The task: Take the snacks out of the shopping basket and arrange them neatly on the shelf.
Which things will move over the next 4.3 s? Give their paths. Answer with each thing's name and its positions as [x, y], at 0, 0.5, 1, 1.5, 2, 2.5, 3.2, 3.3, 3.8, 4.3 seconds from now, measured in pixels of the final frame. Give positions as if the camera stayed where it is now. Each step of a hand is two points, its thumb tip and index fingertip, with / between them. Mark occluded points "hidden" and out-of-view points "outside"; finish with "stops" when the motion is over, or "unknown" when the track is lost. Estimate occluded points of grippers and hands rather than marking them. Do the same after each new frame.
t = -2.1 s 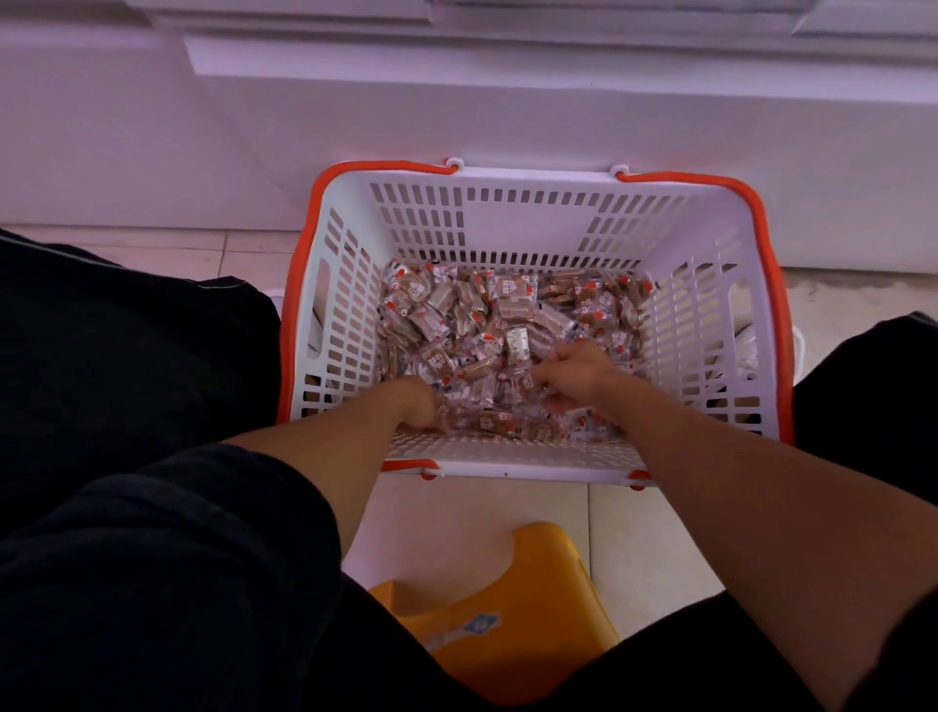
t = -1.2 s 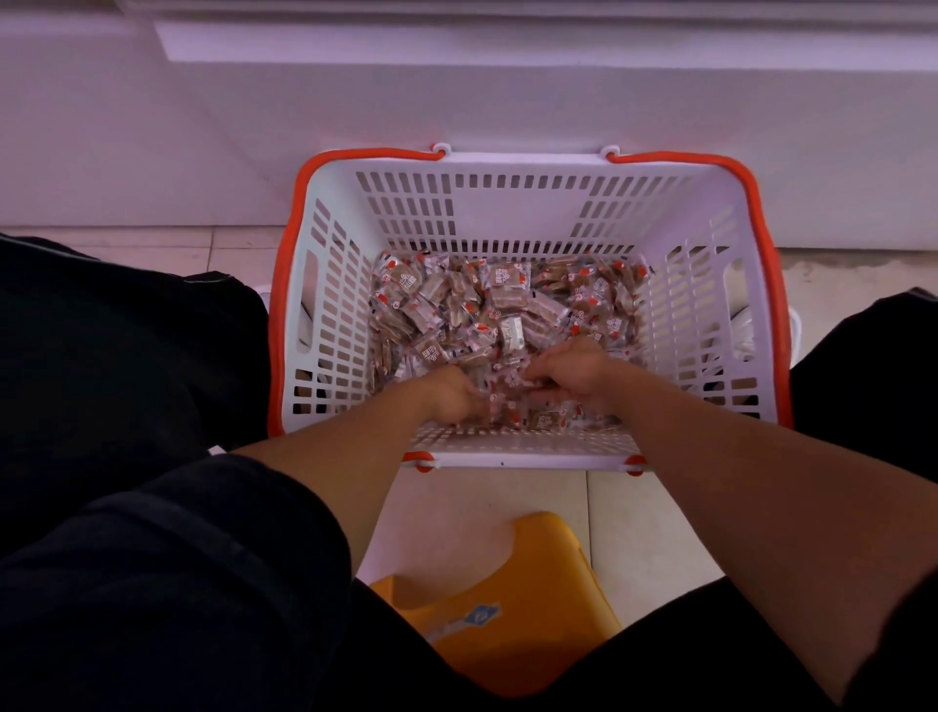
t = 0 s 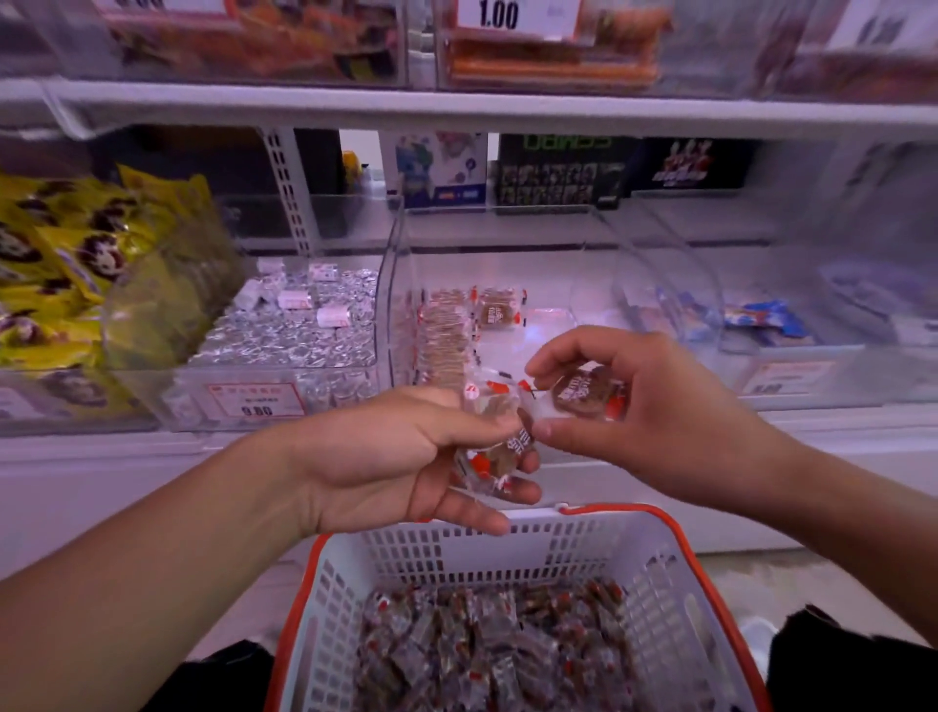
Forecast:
bunch of clear-wrapped brown snacks: [525, 426] [507, 400] [505, 400] [500, 415] [506, 433] [508, 386] [499, 317] [502, 318] [493, 319] [500, 326]
left hand: [523, 427]/[548, 437] [508, 359]/[522, 377] [503, 362]/[535, 372] [525, 492]/[538, 384] [483, 503]/[496, 362] [466, 301]/[503, 314] [394, 347]/[369, 386] [399, 345]/[363, 392] [406, 344]/[375, 390] [412, 377]/[335, 401]
right hand: [533, 431]/[534, 390] [535, 429]/[527, 365] [523, 424]/[540, 367] [511, 427]/[493, 350] [497, 484]/[489, 397] [485, 426]/[502, 360] [491, 340]/[508, 304] [505, 341]/[533, 300] [502, 342]/[511, 319] [502, 268]/[498, 240]

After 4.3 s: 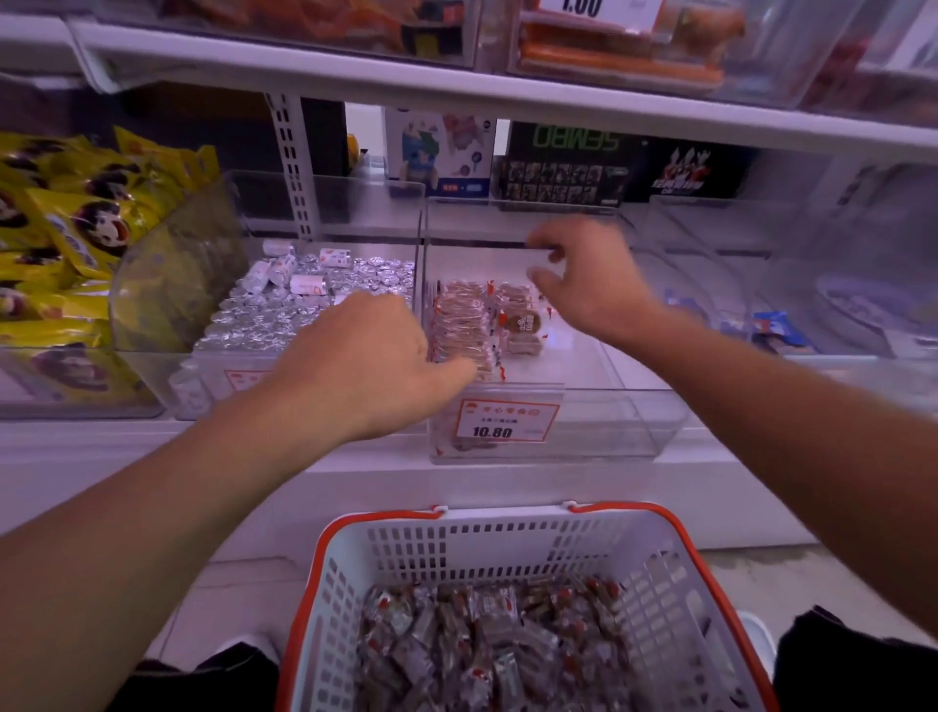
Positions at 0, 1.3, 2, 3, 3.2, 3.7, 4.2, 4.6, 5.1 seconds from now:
bunch of clear-wrapped brown snacks: hidden hidden [492, 711] [625, 390] [639, 405] [620, 431] [597, 418] [611, 414] [592, 435]
left hand: [466, 371]/[383, 393] [464, 710]/outside [447, 702]/[430, 696] [608, 390]/[624, 391] [637, 421]/[668, 425] [654, 390]/[656, 439] [639, 453]/[644, 463] [593, 415]/[657, 396] [621, 506]/[647, 473]
right hand: [538, 263]/[534, 235] outside outside [663, 418]/[659, 401] [674, 417]/[654, 410] [645, 417]/[630, 422] [605, 450]/[577, 331] [611, 428]/[591, 321] [597, 516]/[561, 460]

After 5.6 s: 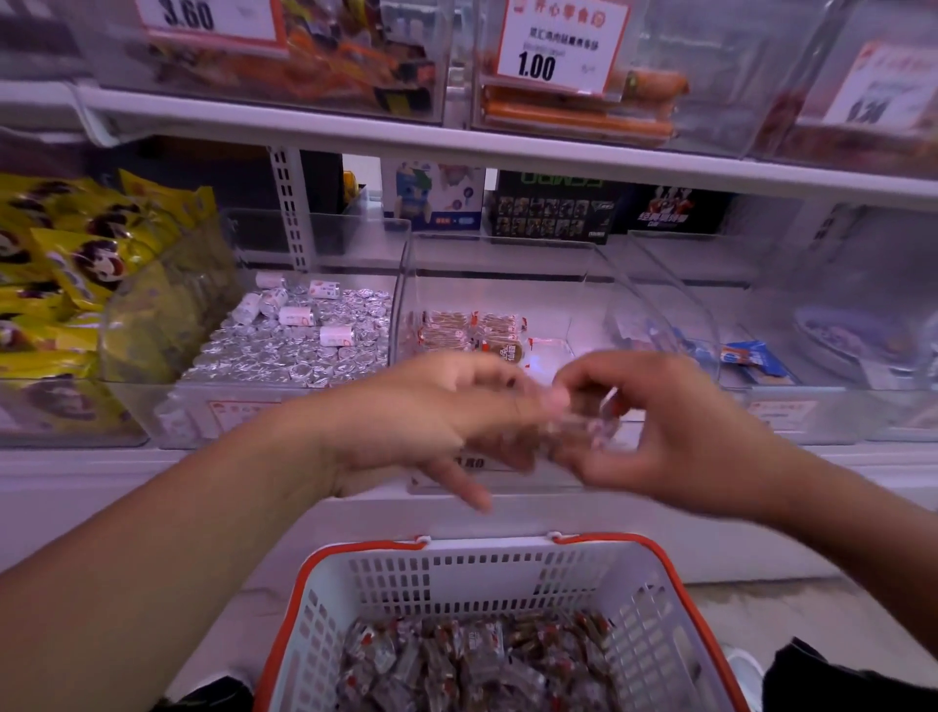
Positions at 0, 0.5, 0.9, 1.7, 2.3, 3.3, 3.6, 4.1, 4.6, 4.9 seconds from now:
bunch of clear-wrapped brown snacks: [564, 429] [510, 383] [505, 355] [494, 356] [494, 360] [501, 366] stops
left hand: [561, 413]/[548, 402] [412, 386]/[371, 413] [410, 385]/[367, 410] [410, 383]/[373, 412] [410, 383]/[371, 410] [429, 356]/[373, 395] [443, 434]/[387, 456] outside outside outside
right hand: [557, 462]/[558, 421] [517, 404]/[514, 389] [515, 374]/[512, 352] [494, 375]/[510, 358] [496, 373]/[487, 321] [512, 353]/[486, 299] [502, 292]/[506, 307] outside outside outside

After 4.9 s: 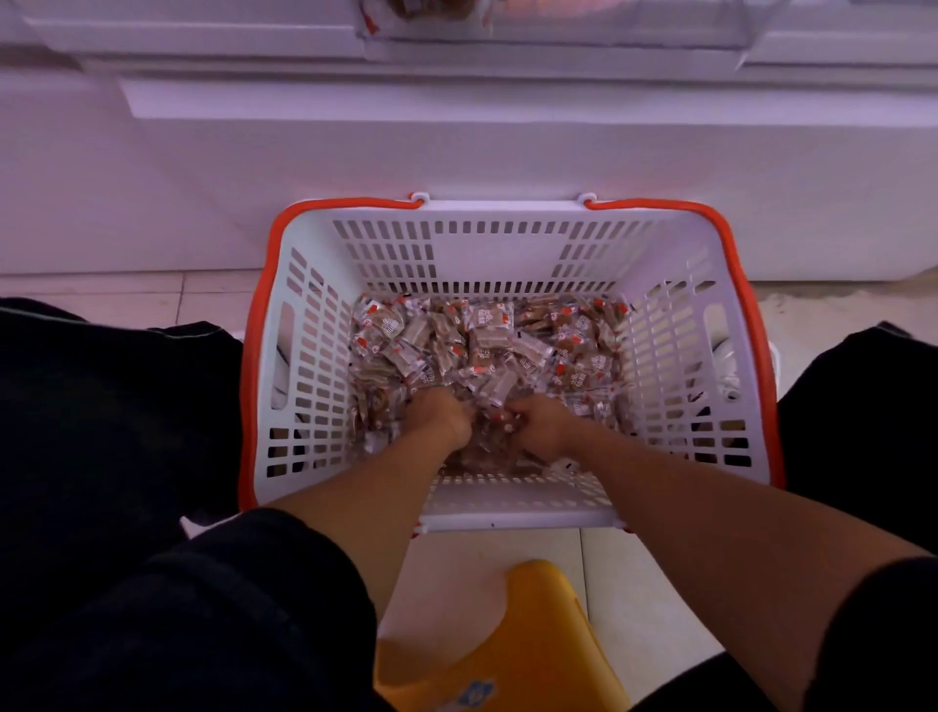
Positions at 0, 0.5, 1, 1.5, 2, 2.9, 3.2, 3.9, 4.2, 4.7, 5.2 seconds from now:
bunch of clear-wrapped brown snacks: [495, 421] [503, 385] [609, 119] outside outside outside outside outside outside outside outside
left hand: [469, 407]/[451, 414] [444, 398]/[433, 397] [526, 98]/[502, 44] unknown
right hand: [507, 447]/[503, 430] [540, 389]/[533, 381] [667, 131]/[660, 148] outside unknown

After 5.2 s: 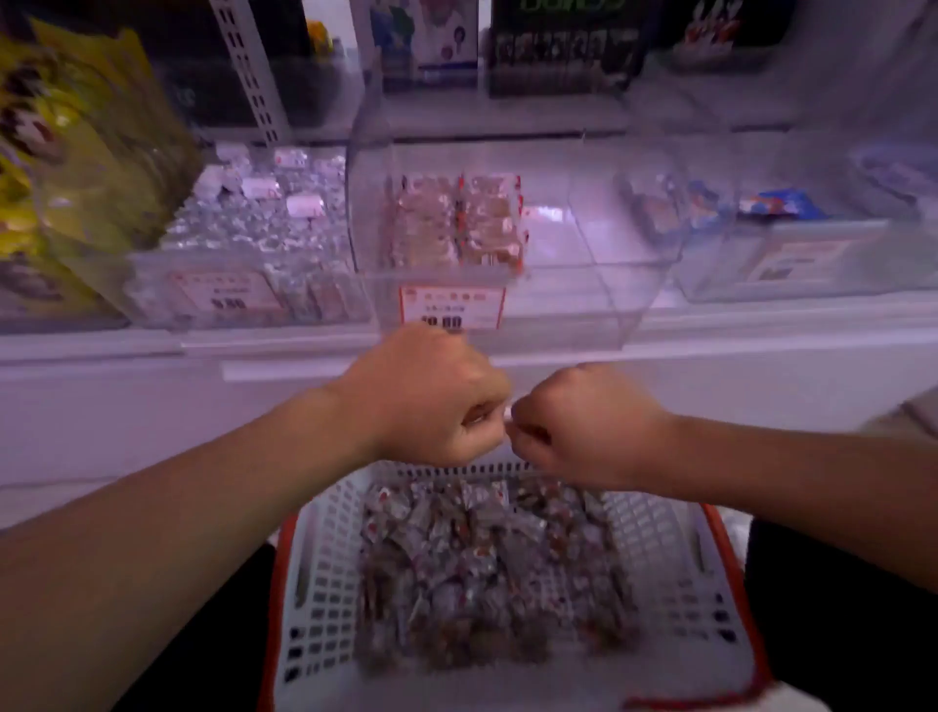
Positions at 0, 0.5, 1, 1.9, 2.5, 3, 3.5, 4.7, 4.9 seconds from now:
bunch of clear-wrapped brown snacks: hidden hidden hidden [514, 619] [513, 494] [538, 237] [532, 220] [497, 238] [505, 233]
left hand: [490, 406]/[466, 408] [458, 644]/[404, 581] [462, 627]/[437, 635] [472, 633]/[470, 624] [499, 491]/[490, 485] [504, 247]/[504, 247] [514, 219]/[549, 228] [562, 304]/[566, 264] [544, 329]/[542, 267]
right hand: [518, 423]/[551, 429] [574, 638]/[591, 564] [553, 613]/[551, 617] [538, 638]/[537, 630] [548, 504]/[541, 491] [623, 213]/[577, 170] [602, 198]/[560, 154] [536, 267]/[529, 185] [517, 278]/[484, 170]

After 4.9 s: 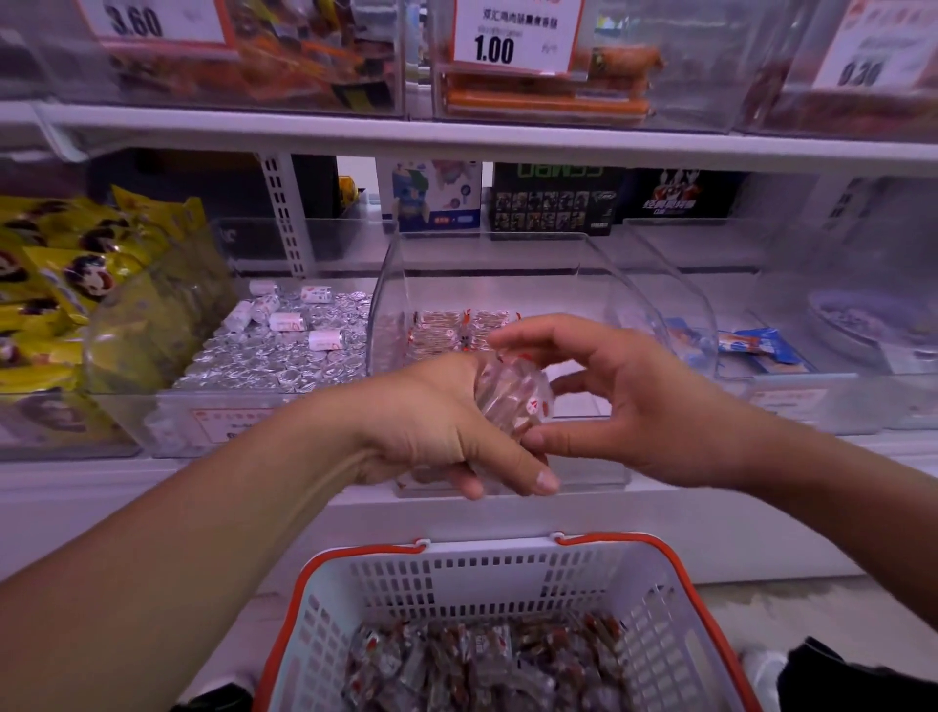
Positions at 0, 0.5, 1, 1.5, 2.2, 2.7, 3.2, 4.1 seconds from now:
bunch of clear-wrapped brown snacks: [511, 393] [501, 326] [508, 393] [503, 394] [496, 387] stops
left hand: [551, 492]/[547, 427] [493, 278]/[502, 308] [468, 364]/[483, 367] [464, 385]/[479, 392] [440, 695]/[412, 691] outside outside outside
right hand: [524, 439]/[494, 344] [511, 345]/[501, 308] [516, 416]/[528, 392] [507, 421]/[505, 379] outside outside/[580, 692] outside/[540, 687] outside

